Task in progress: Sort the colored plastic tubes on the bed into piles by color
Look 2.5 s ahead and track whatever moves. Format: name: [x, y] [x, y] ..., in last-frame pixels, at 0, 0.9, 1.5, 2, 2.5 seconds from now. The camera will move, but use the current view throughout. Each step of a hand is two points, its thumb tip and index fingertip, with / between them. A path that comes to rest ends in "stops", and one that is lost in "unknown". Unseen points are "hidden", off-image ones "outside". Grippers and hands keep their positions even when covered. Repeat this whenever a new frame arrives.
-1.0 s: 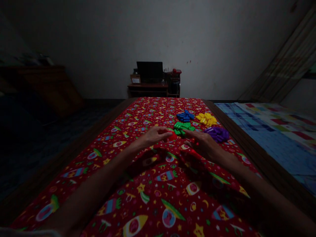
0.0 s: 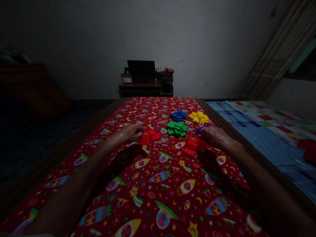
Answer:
red plastic tube block: [151, 133] [150, 135] [181, 144] hidden hidden
red plastic tube block: [156, 137] [156, 137] [156, 137] [164, 143] [172, 149]
left hand: [144, 136]/[145, 139] [148, 139]/[152, 133] [178, 148]/[183, 141] [161, 140]/[164, 134] [172, 153]/[173, 139]
right hand: [201, 135]/[203, 138] [176, 167]/[164, 161] [203, 159]/[198, 159] [200, 164]/[195, 163] [177, 154]/[170, 147]

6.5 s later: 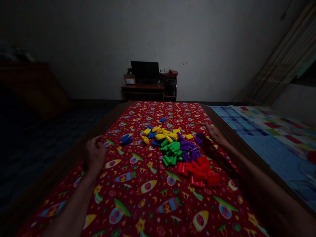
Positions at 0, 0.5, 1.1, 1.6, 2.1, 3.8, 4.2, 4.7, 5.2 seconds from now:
left hand: [104, 142]/[108, 137] [211, 190]/[211, 186] [155, 141]/[158, 137] [123, 137]/[124, 132] [126, 141]/[129, 132] [132, 123]/[136, 124] [132, 136]/[136, 135] [129, 148]/[133, 148] [110, 165]/[110, 148]
right hand: [203, 123]/[196, 124] [187, 128]/[182, 134] [158, 113]/[154, 118] [158, 119]/[157, 126] [158, 130]/[154, 126] [130, 126]/[129, 131] [142, 146]/[141, 145] [147, 149]/[146, 153] [151, 150]/[150, 143]

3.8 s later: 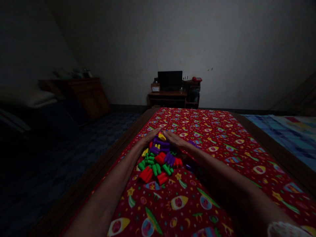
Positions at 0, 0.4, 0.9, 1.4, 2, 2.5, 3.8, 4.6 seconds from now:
left hand: [162, 128]/[164, 130] [164, 142]/[165, 140] [160, 154]/[163, 154] [145, 169]/[143, 151] [161, 151]/[162, 149] [144, 187]/[139, 157] [159, 200]/[161, 175] [126, 139]/[133, 135]
right hand: [162, 132]/[159, 136] [174, 153]/[171, 153] [177, 158]/[177, 162] [181, 158]/[179, 151] [169, 153]/[169, 152] [183, 150]/[181, 143] [205, 158]/[199, 149] [244, 152]/[239, 149]

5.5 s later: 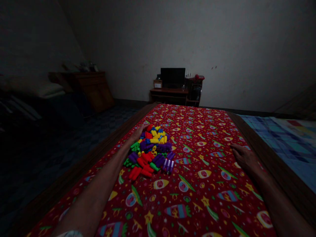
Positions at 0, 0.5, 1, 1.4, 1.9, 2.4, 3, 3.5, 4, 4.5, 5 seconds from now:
purple plastic tube block: [168, 166] [183, 175] [182, 175] [182, 175] [182, 175] [182, 175] [182, 175] [182, 175] hidden hidden hidden
left hand: [144, 122]/[151, 126] [188, 129]/[193, 131] unknown
right hand: [233, 150]/[229, 147] [232, 150]/[228, 147] [233, 149]/[227, 146] [232, 148]/[227, 146] [232, 148]/[227, 146] [230, 147]/[226, 146] [212, 147]/[207, 140] [199, 133]/[191, 135] [206, 166]/[198, 151] [211, 135]/[205, 132] [207, 132]/[203, 129]

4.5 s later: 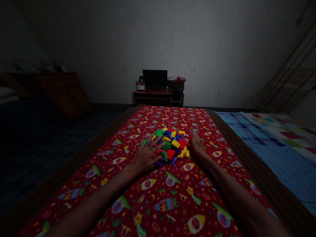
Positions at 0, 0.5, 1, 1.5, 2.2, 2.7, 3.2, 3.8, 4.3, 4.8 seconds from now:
yellow plastic tube block: [182, 133] [182, 133] [183, 132] [203, 130] [211, 125] stops
yellow plastic tube block: [173, 134] [173, 134] [173, 134] [173, 134] [176, 132] [203, 126] stops
yellow plastic tube block: [166, 140] [166, 140] [166, 140] [166, 140] [166, 140] [166, 140] [166, 140] [201, 128] [207, 131] [207, 131]
yellow plastic tube block: [175, 144] [175, 144] [175, 144] [175, 144] [175, 144] [175, 144] [175, 144] [175, 144] [186, 139] hidden
left hand: [162, 157]/[165, 146] [151, 130]/[154, 126] [146, 130]/[151, 128] [145, 134]/[148, 133] [146, 134]/[149, 135] stops
right hand: [192, 132]/[188, 130] [189, 130]/[186, 128] [181, 134]/[183, 137] [205, 130]/[203, 133] [176, 136]/[173, 132] [201, 125]/[201, 124] [176, 138]/[174, 138] [203, 128]/[202, 128] [181, 146]/[183, 145] [196, 130]/[196, 130]

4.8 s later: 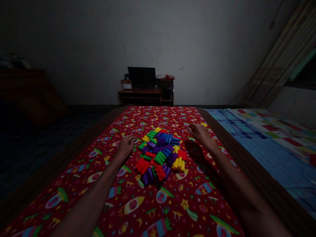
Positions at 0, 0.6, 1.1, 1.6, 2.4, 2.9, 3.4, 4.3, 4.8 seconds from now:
yellow plastic tube block: [176, 149] [182, 138] hidden hidden hidden hidden hidden hidden hidden
yellow plastic tube block: [182, 165] [182, 165] [182, 165] [182, 165] [198, 127] hidden hidden hidden hidden
yellow plastic tube block: [146, 139] [146, 139] [146, 139] [146, 139] [146, 139] [146, 139] [146, 139] [150, 134] [193, 124]
left hand: [133, 140]/[138, 140] [133, 140]/[138, 140] [135, 140]/[139, 140] [135, 141]/[140, 140] [136, 140]/[140, 140] [136, 141]/[140, 140] [136, 141]/[140, 141] [152, 135]/[150, 135] [150, 143]/[147, 146]
right hand: [188, 130]/[188, 131] [182, 136]/[180, 136] [181, 140]/[182, 144] unknown

